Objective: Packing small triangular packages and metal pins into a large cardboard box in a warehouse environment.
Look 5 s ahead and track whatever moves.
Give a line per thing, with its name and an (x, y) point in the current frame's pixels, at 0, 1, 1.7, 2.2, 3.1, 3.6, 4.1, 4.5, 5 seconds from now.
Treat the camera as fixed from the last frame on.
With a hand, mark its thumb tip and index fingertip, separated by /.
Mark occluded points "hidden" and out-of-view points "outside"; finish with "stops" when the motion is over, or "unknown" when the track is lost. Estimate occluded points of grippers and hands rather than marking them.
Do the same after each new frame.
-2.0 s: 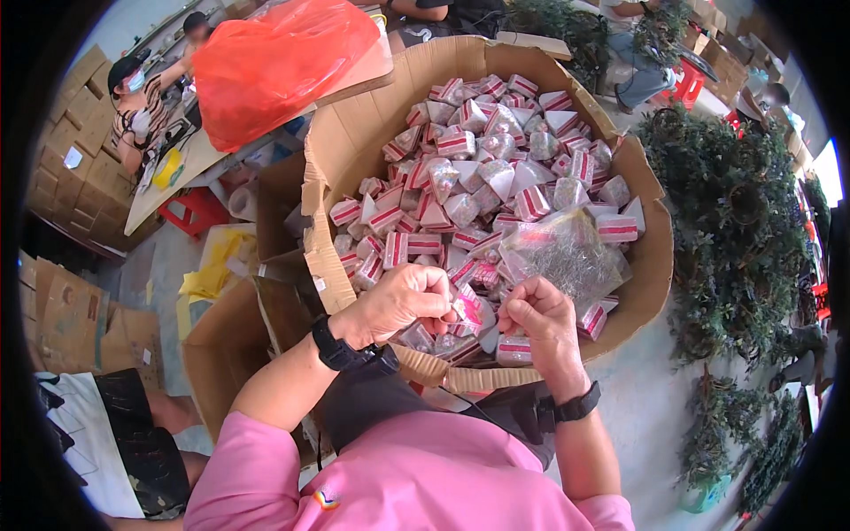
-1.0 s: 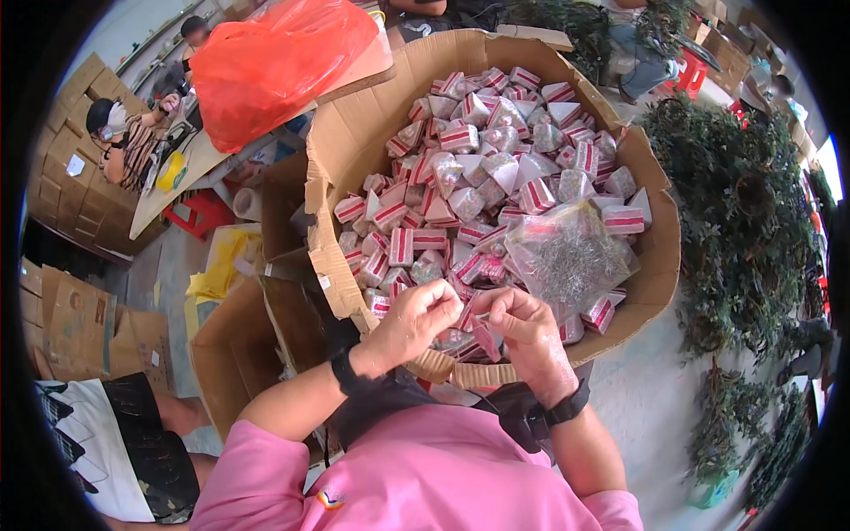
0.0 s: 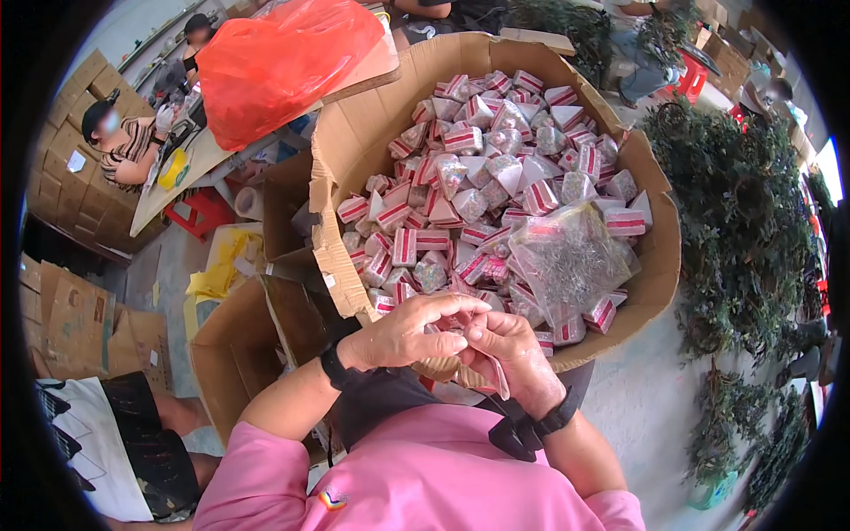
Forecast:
cake slice ornament with red stripes: (432, 272) (432, 272) (429, 278) (427, 282) (463, 300) (459, 300) (463, 304) (461, 308) (445, 301)
pink paper hang tag: (499, 377) hidden (553, 369) (548, 371) hidden hidden hidden hidden (493, 322)
left hand: (468, 346)/(484, 310) (463, 332)/(452, 348) (414, 296)/(411, 291) (432, 284)/(418, 272) (449, 316)/(450, 284) (461, 320)/(446, 284) (474, 327)/(445, 288) (472, 333)/(449, 291) (442, 315)/(430, 289)
right hand: (470, 325)/(471, 342) (471, 350)/(470, 348) (541, 321)/(536, 321) (535, 326)/(529, 323) (496, 329)/(493, 320) (498, 333)/(496, 322) (502, 328)/(504, 334) (491, 330)/(496, 302) (533, 281)/(526, 284)

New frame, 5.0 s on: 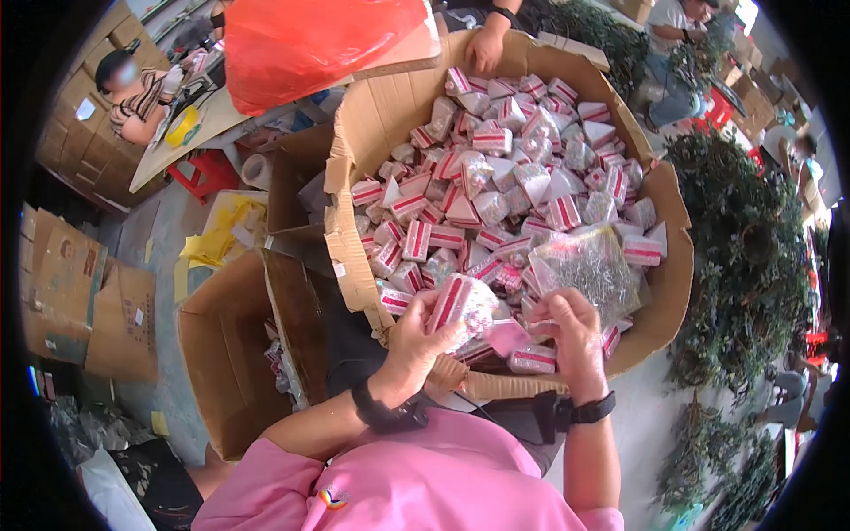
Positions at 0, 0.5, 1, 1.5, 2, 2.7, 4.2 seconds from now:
cake slice ornament with red stripes: (462, 309) (220, 308) hidden hidden hidden hidden hidden
pink paper hang tag: (507, 337) (241, 296) hidden hidden hidden hidden hidden
pink paper hang tag: hidden hidden hidden hidden hidden (496, 249) (514, 296)
left hand: (458, 324)/(446, 294) (214, 316)/(207, 310) (322, 290)/(317, 265) (492, 245)/(485, 236) (494, 276)/(500, 265) (484, 247)/(471, 253) (502, 309)/(499, 309)
right hand: (552, 299)/(543, 301) (605, 282)/(609, 275) (616, 275)/(622, 279) (636, 266)/(636, 279) (640, 273)/(635, 283) (619, 275)/(617, 280) (523, 304)/(515, 310)

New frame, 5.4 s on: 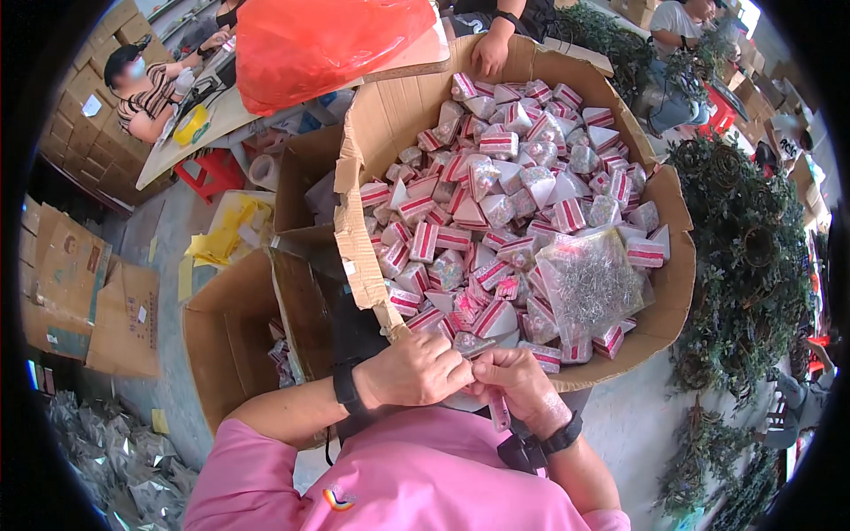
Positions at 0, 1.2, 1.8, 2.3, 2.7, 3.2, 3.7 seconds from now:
cake slice ornament with red stripes: (448, 268) hidden (491, 210) (497, 297) (504, 300) stops
pink paper hang tag: (498, 408) hidden hidden hidden hidden hidden (519, 393)
left hand: (466, 380)/(456, 365) (451, 275)/(459, 271) (469, 209)/(480, 212) (465, 294)/(495, 289) (478, 301)/(497, 295) (487, 316)/(495, 297) (495, 326)/(486, 300)
right hand: (475, 365)/(474, 374) (571, 344)/(571, 339) (559, 334)/(558, 326) (523, 346)/(521, 336) (520, 346)/(518, 340) (523, 342)/(522, 338) (507, 345)/(520, 331)

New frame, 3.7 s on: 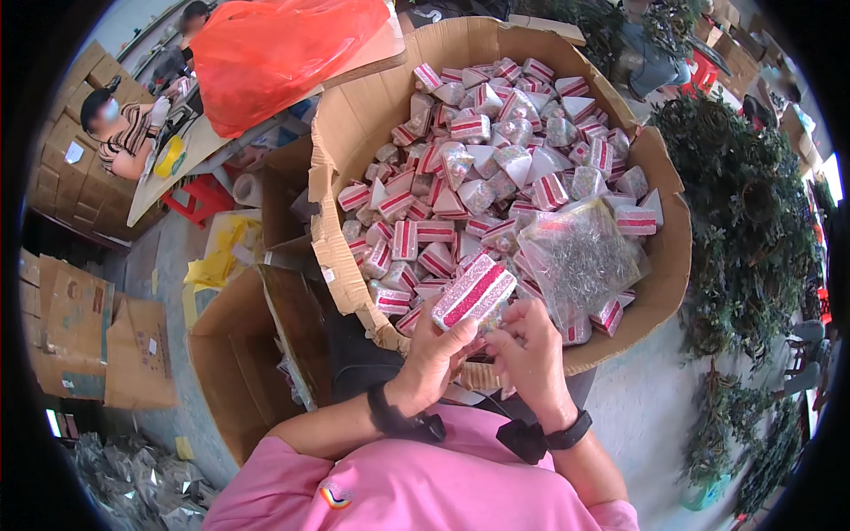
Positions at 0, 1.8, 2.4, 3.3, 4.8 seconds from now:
left hand: (471, 319)/(464, 292) (380, 320)/(380, 290) (405, 330)/(408, 299) (513, 304)/(513, 290) (489, 274)/(488, 269)
right hand: (490, 336)/(502, 320) (610, 250)/(614, 250) (621, 236)/(621, 238) (565, 273)/(563, 283) (603, 310)/(594, 315)

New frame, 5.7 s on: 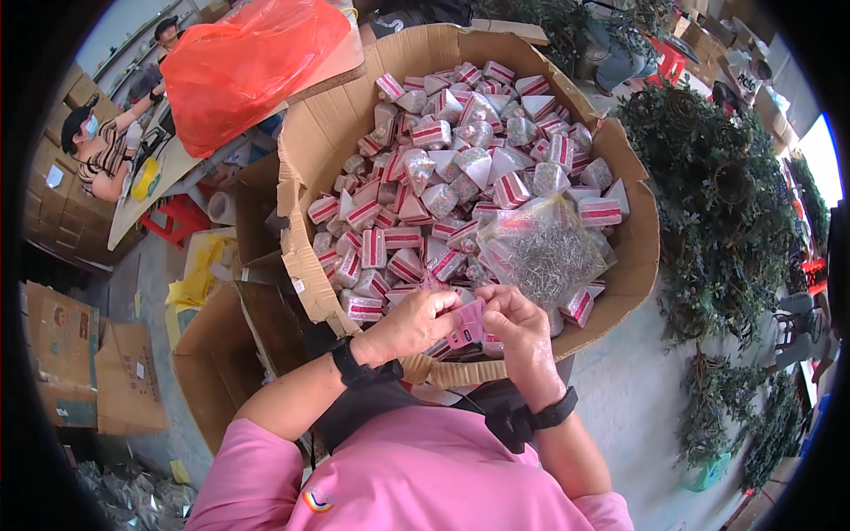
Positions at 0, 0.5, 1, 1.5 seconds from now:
pink paper hang tag: (465, 324) (473, 333) (452, 352) (478, 380)
left hand: (460, 318)/(461, 317) (463, 315)/(458, 312) (456, 318)/(457, 302) (453, 335)/(443, 323)
right hand: (485, 314)/(490, 316) (487, 305)/(483, 311) (470, 314)/(462, 322) (459, 328)/(457, 335)

